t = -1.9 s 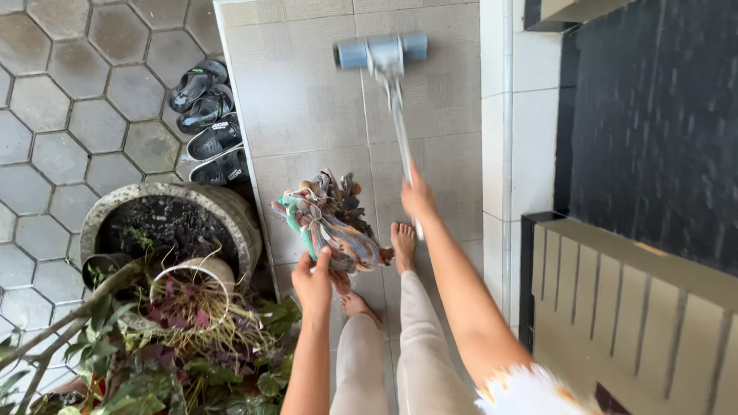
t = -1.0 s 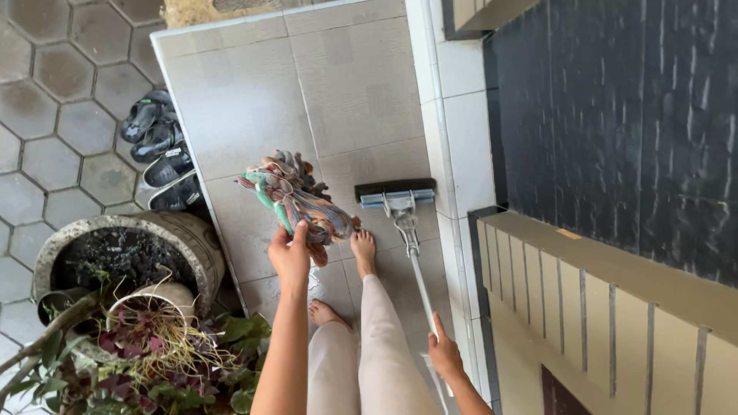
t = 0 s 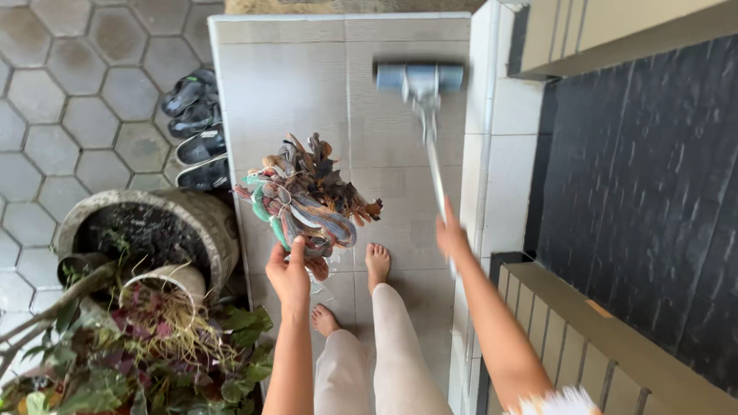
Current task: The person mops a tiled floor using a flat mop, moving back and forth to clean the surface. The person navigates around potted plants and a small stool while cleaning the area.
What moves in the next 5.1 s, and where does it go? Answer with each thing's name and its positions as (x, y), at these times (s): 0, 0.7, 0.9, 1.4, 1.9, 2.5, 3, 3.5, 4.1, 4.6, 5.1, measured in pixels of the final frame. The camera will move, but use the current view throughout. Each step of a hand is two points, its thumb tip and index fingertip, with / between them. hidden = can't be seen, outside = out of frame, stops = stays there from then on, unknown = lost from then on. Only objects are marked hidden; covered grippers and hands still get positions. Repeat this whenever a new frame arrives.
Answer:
sponge mop with blue head and silver handle: (429, 129) (305, 102) (273, 66) (368, 195) (342, 189) (367, 159) (402, 177) (432, 216) (449, 40) (445, 147) (448, 285)
multicolored braided rag mat: (304, 203) (229, 203) (222, 204) (196, 156) outside outside outside outside outside hidden hidden
left hand: (298, 237)/(301, 238) (269, 234)/(274, 234) (263, 232)/(268, 232) (242, 154)/(243, 147) (234, 72)/(208, 82) (326, 244)/(300, 233) (352, 253)/(331, 240) (398, 256)/(381, 240) (405, 249)/(390, 232) (397, 262)/(384, 247) (408, 289)/(395, 272)
right hand: (440, 223)/(448, 200) (357, 173)/(353, 146) (329, 136)/(324, 109) (429, 248)/(419, 223) (403, 251)/(397, 226) (424, 234)/(417, 210) (455, 257)/(451, 236) (453, 300)/(461, 272) (459, 121)/(469, 98) (462, 236)/(469, 211) (469, 382)/(475, 349)

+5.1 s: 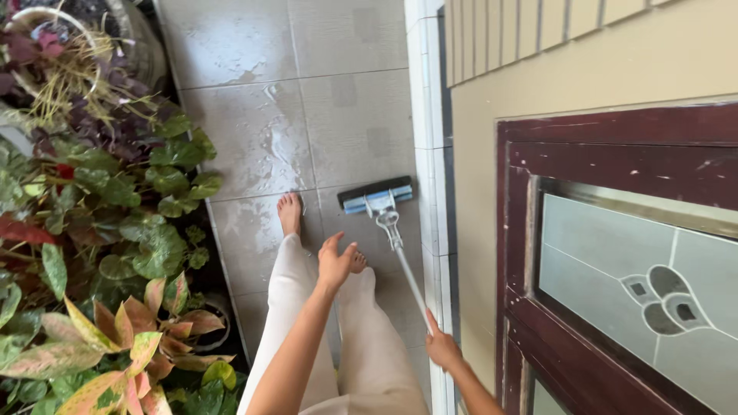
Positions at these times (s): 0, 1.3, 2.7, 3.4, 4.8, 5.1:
sponge mop with blue head and silver handle: (395, 242) (355, 97) (307, 70) (315, 208) (333, 130) (364, 215)
left hand: (352, 244)/(340, 232) (334, 224)/(324, 214) (325, 250)/(317, 240) (313, 269)/(305, 256) (342, 275)/(333, 262) (355, 284)/(347, 269)
right hand: (424, 329)/(427, 298) (384, 169)/(386, 146) (336, 146)/(335, 118) (356, 279)/(350, 250) (375, 208)/(372, 179) (400, 293)/(400, 265)

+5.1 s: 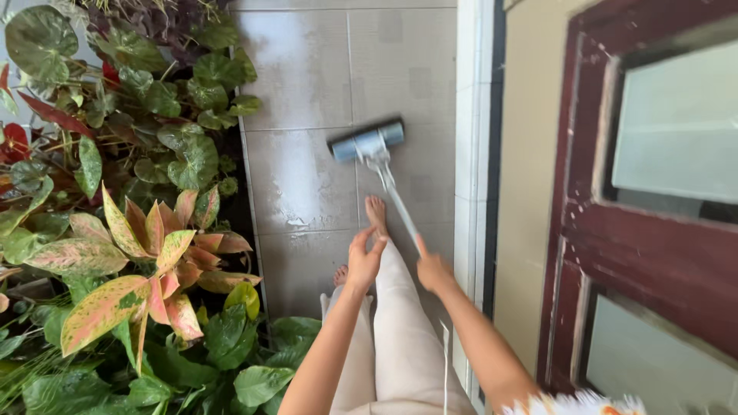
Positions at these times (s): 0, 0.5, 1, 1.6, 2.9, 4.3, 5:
sponge mop with blue head and silver handle: (389, 184) (400, 173) (388, 18) (395, 107) (416, 135) (386, 171) outside
left hand: (382, 240)/(374, 228) (401, 219)/(392, 208) (408, 189)/(398, 178) (385, 231)/(378, 222) (393, 177)/(387, 172) (371, 184)/(366, 177) (371, 194)/(364, 186)
right hand: (421, 259)/(421, 233) (446, 219)/(442, 199) (412, 85)/(416, 63) (423, 177)/(422, 152) (444, 176)/(449, 156) (429, 244)/(422, 210) (341, 28)/(348, 2)

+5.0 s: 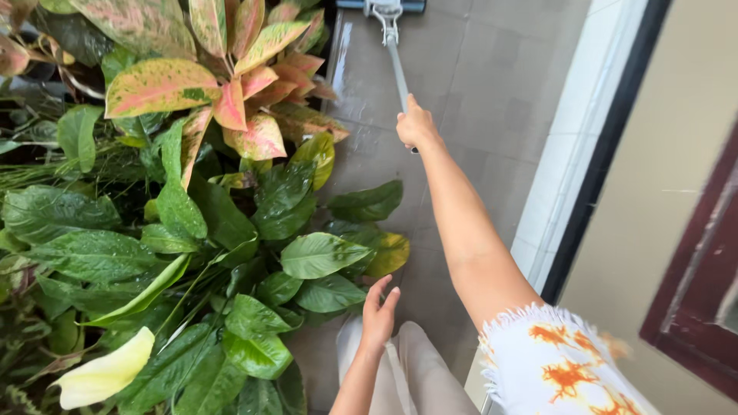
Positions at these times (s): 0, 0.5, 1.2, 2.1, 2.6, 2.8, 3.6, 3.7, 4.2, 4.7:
sponge mop with blue head and silver handle: (391, 39) (382, 131) (416, 213) (407, 92) (412, 235) (417, 265) (455, 83) (452, 83) (452, 124) (420, 242)
left hand: (396, 290)/(390, 276) (405, 261)/(400, 249) (406, 234)/(400, 225) (379, 299)/(376, 288) (396, 280)/(393, 267) (415, 280)/(412, 269) (402, 274)/(396, 265) (397, 277)/(392, 269) (399, 233)/(395, 224) (390, 230)/(386, 221)
right hand: (402, 121)/(414, 97) (407, 217)/(408, 186) (460, 276)/(458, 248) (424, 165)/(428, 143) (433, 329)/(437, 298) (432, 358)/(438, 324) (462, 147)/(467, 135) (462, 145)/(468, 133) (455, 211)/(464, 185) (425, 327)/(435, 302)

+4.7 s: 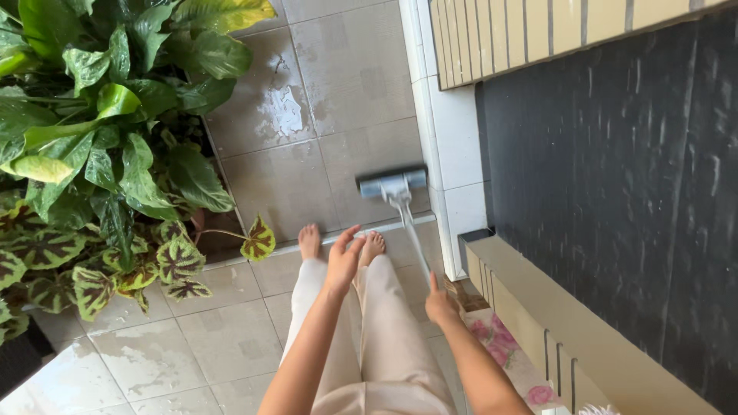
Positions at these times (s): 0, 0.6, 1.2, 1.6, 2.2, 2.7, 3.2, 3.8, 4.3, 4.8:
sponge mop with blue head and silver handle: (407, 219) (399, 114) (362, 68) (381, 203) (339, 100) (289, 39) (313, 169) (317, 166) (290, 23) (303, 34)
left hand: (362, 238)/(359, 227) (360, 241)/(357, 231) (356, 237)/(355, 228) (359, 246)/(358, 234) (347, 237)/(346, 227) (334, 252)/(333, 242) (316, 253)/(316, 240) (331, 246)/(332, 235) (353, 231)/(352, 220) (338, 242)/(337, 233)
right hand: (430, 292)/(435, 267) (428, 152)/(427, 146) (391, 149)/(392, 121) (407, 278)/(411, 250) (374, 141)/(374, 127) (312, 120)/(315, 87) (343, 244)/(346, 218) (354, 201)/(353, 184) (322, 90)/(328, 71) (328, 81)/(325, 58)

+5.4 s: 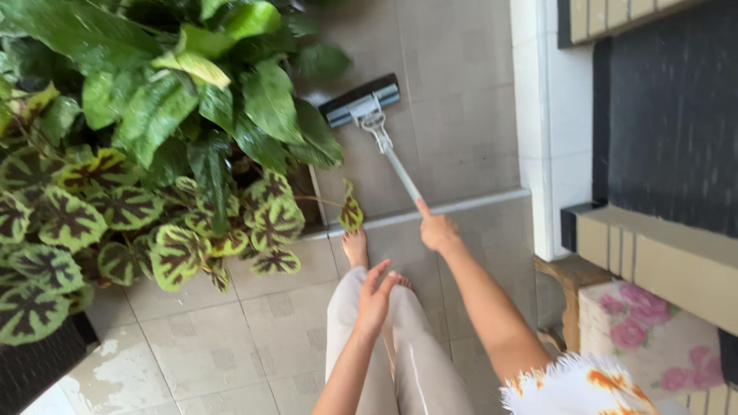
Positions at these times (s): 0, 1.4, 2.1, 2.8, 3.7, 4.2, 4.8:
sponge mop with blue head and silver handle: (385, 146) (501, 158) (479, 222) (356, 239) (413, 201) (473, 211) (247, 330)
left hand: (393, 275)/(390, 262) (448, 211)/(446, 214) (429, 272)/(419, 260) (283, 316)/(271, 316) (359, 296)/(348, 296) (468, 207)/(457, 162) (178, 312)/(176, 311)
right hand: (422, 224)/(418, 198) (445, 199)/(449, 197) (439, 243)/(457, 243) (310, 270)/(339, 263) (368, 241)/(384, 230) (484, 323)/(500, 288) (393, 364)/(366, 346)

